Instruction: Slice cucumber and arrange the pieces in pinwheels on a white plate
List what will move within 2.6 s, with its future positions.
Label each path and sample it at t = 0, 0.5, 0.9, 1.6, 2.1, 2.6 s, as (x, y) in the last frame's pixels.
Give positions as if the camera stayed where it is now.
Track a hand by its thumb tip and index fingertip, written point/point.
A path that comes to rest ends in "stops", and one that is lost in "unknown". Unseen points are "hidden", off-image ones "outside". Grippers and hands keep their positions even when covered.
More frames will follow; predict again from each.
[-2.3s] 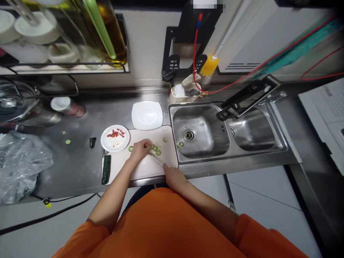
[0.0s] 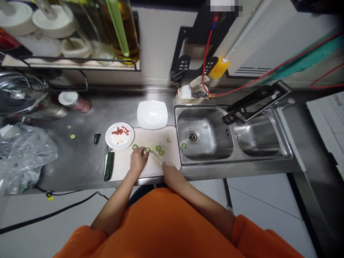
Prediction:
round cucumber slice: (148, 150) (138, 147) stops
left hand: (147, 152)/(146, 149) (137, 148)/(136, 149) (135, 148)/(133, 148) (156, 149)/(158, 147) stops

